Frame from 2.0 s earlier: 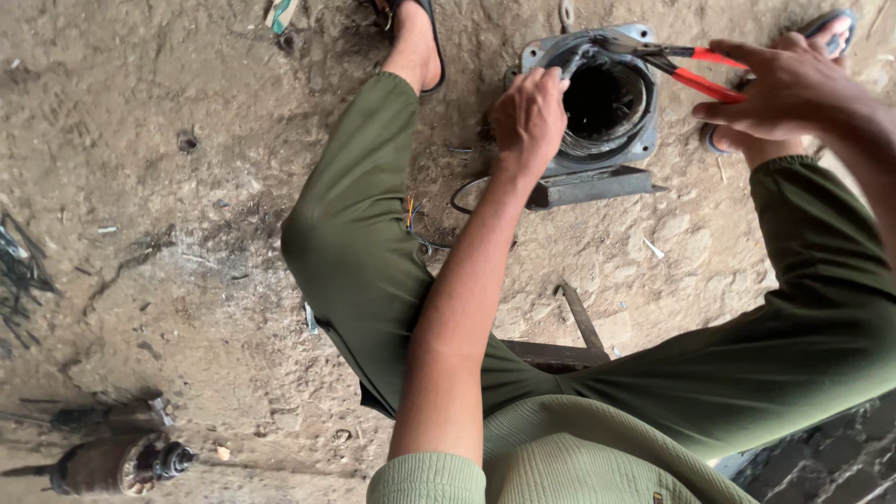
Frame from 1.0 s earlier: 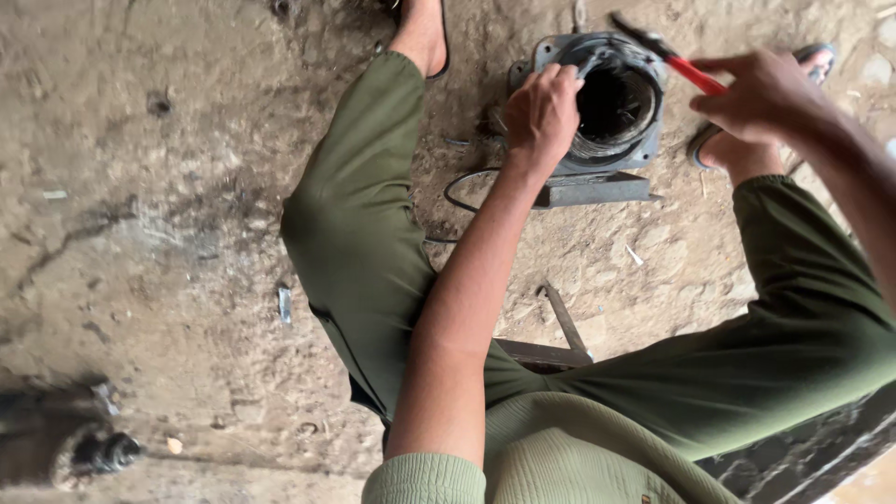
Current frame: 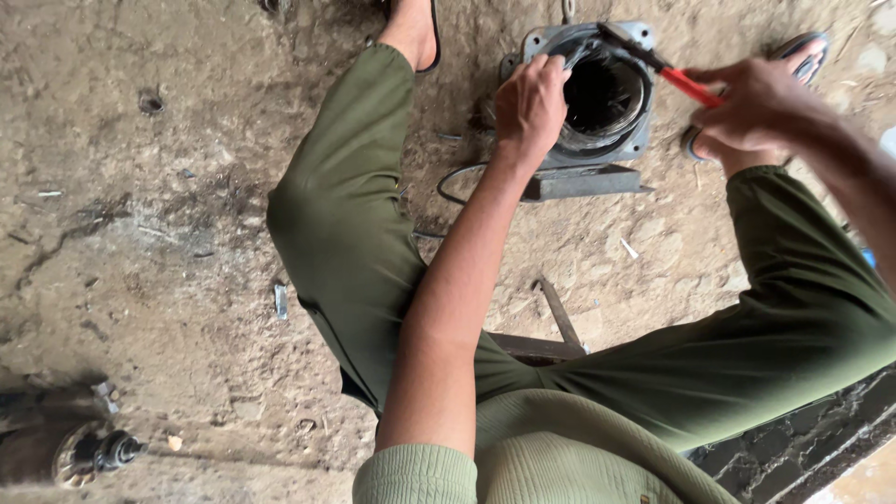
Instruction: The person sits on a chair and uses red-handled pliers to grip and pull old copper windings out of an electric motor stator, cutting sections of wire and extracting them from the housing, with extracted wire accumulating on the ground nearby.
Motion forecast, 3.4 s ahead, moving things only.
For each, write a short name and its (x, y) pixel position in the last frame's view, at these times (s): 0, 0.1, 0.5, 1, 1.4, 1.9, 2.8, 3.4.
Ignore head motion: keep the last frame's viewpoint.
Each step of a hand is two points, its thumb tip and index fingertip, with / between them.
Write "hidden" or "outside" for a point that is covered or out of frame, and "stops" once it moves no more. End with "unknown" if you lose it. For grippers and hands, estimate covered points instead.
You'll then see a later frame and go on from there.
red-handled cutting pliers: (665, 70) (666, 73) (702, 67) (659, 63) (659, 69) (703, 126) (712, 130) (655, 132)
black motor power cable: (459, 171) (458, 171) (460, 173) (459, 171) (460, 171) (483, 220) (485, 127) (482, 163)
grey motor stator housing: (591, 104) (591, 104) (591, 104) (591, 104) (591, 104) (584, 107) (569, 112) (569, 112)
left hand: (565, 63)/(559, 61) (564, 68)/(558, 71) (562, 72)/(553, 72) (558, 77)/(551, 69) (560, 74)/(551, 66) (583, 31)/(583, 28) (559, 26)/(545, 17) (551, 52)/(529, 63)
right hand: (699, 120)/(686, 76) (692, 127)/(687, 94) (677, 144)/(691, 94) (682, 117)/(692, 56) (683, 114)/(679, 91) (685, 184)/(697, 139) (689, 183)/(713, 134) (646, 192)/(682, 135)

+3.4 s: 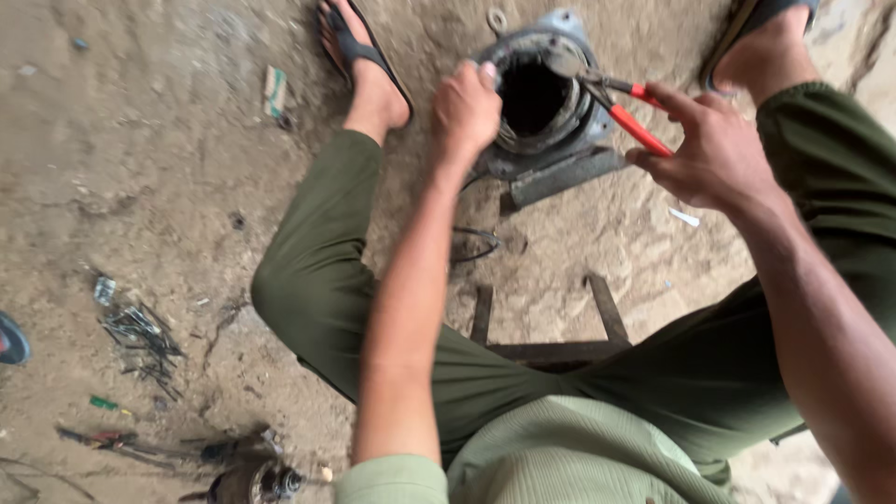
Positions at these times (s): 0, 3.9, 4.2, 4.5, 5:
red-handled cutting pliers: (613, 98) (650, 18) (640, 66) (602, 73) (626, 47)
black motor power cable: (468, 185) (451, 206) (462, 225) (422, 184) (449, 183)
left hand: (489, 65)/(479, 81) (457, 38)/(445, 58) (478, 45)/(472, 66) (511, 33)/(504, 58) (520, 148)/(511, 164)
right hand: (624, 161)/(648, 88) (638, 94)/(675, 35) (650, 129)/(681, 57) (635, 132)/(654, 54) (642, 91)/(654, 51)

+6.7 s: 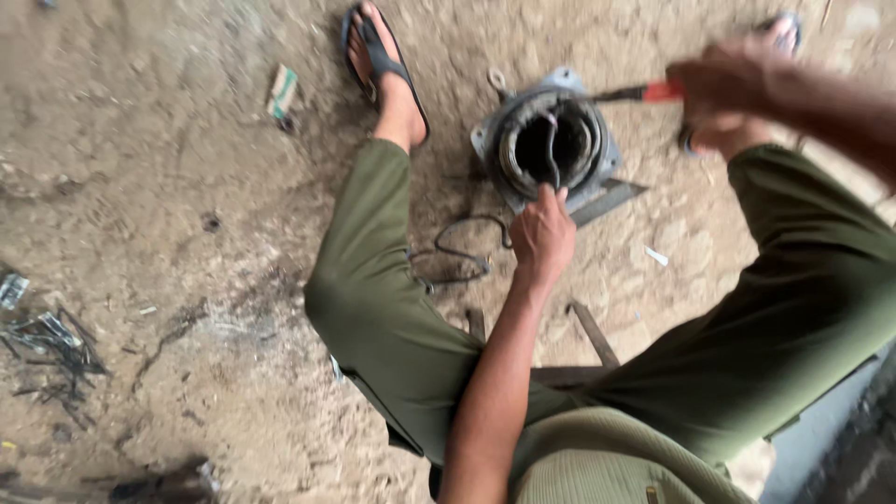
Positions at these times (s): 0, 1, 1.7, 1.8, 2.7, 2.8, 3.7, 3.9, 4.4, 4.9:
red-handled cutting pliers: (644, 92) (642, 107) (599, 128) (602, 127) (658, 93) (660, 85) (642, 107) (631, 108) (626, 114) (626, 116)
black motor power cable: (487, 218) (481, 218) (470, 234) (469, 233) (496, 227) (494, 226) (483, 222) (485, 222) (492, 223) (492, 226)
left hand: (563, 188)/(554, 201) (556, 195)/(561, 177) (530, 180)/(518, 200) (523, 176)/(516, 193) (570, 180)/(567, 198) (571, 182)/(569, 202) (577, 178)/(570, 193) (580, 185)/(575, 199) (576, 188)/(570, 198) (570, 183)/(565, 196)
right hand: (692, 107)/(678, 97) (649, 133)/(654, 121) (623, 160)/(623, 151) (623, 156)/(626, 152) (673, 135)/(692, 91) (681, 125)/(694, 66) (658, 134)/(648, 96) (668, 133)/(650, 94) (655, 147)/(645, 98) (640, 149)/(637, 106)

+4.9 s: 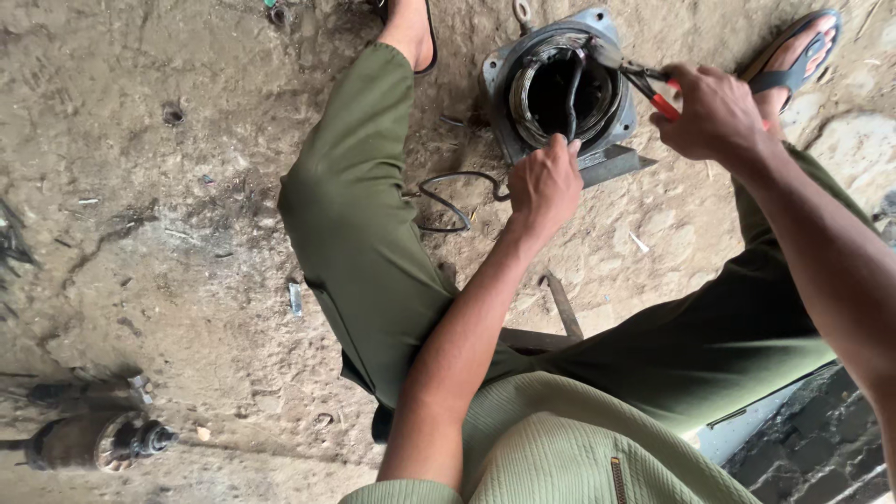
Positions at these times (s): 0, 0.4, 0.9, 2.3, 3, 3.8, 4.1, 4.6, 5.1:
red-handled cutting pliers: (648, 83) (648, 86) (765, 135) (643, 22) (668, 62) (654, 68) (646, 69) (647, 73) (648, 87)
black motor power cable: (484, 176) (480, 176) (471, 177) (466, 169) (461, 174) stops
left hand: (575, 145)/(566, 159) (572, 142)/(560, 155) (564, 133)/(556, 156) (555, 148)/(542, 162) (549, 128)/(534, 133) (545, 138)/(538, 152) (545, 139)/(534, 150) (541, 142)/(533, 155) (540, 139)/(536, 162)
right hand: (655, 121)/(662, 74) (659, 122)/(669, 86) (732, 147)/(745, 126) (619, 75)/(626, 40) (653, 105)/(669, 65) (698, 112)/(698, 48) (691, 114)/(682, 52) (661, 107)/(672, 92) (639, 108)/(657, 93)

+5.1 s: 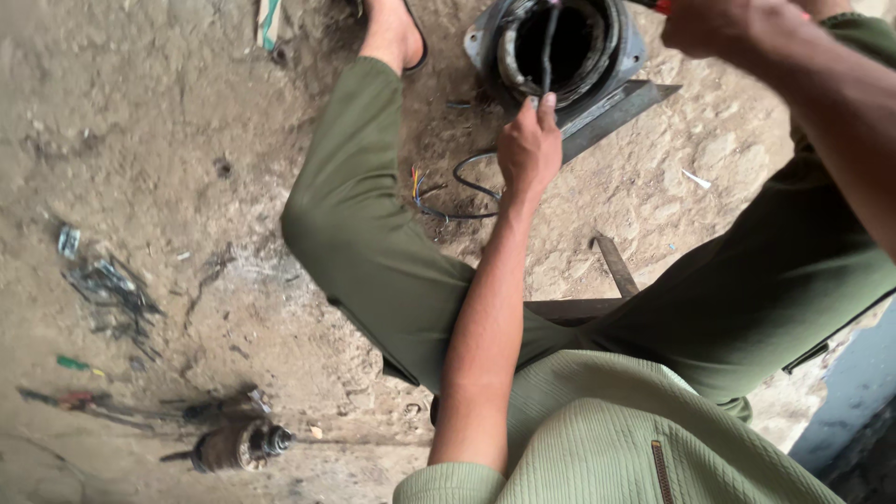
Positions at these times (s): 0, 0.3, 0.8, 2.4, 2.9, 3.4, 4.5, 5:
red-handled cutting pliers: (652, 4) outside (664, 1) (852, 15) (834, 25) (818, 33) hidden hidden
black motor power cable: (479, 155) (477, 155) (476, 155) (525, 179) (526, 191) (528, 181) hidden hidden
left hand: (547, 97)/(551, 121) (548, 91)/(552, 116) (551, 82)/(551, 110) (618, 163)/(610, 180) (609, 188)/(603, 188) (631, 152)/(605, 145) unknown
right hand: (645, 33)/(666, 7) (637, 19)/outside (628, 39)/(652, 28) outside/(795, 9) unknown

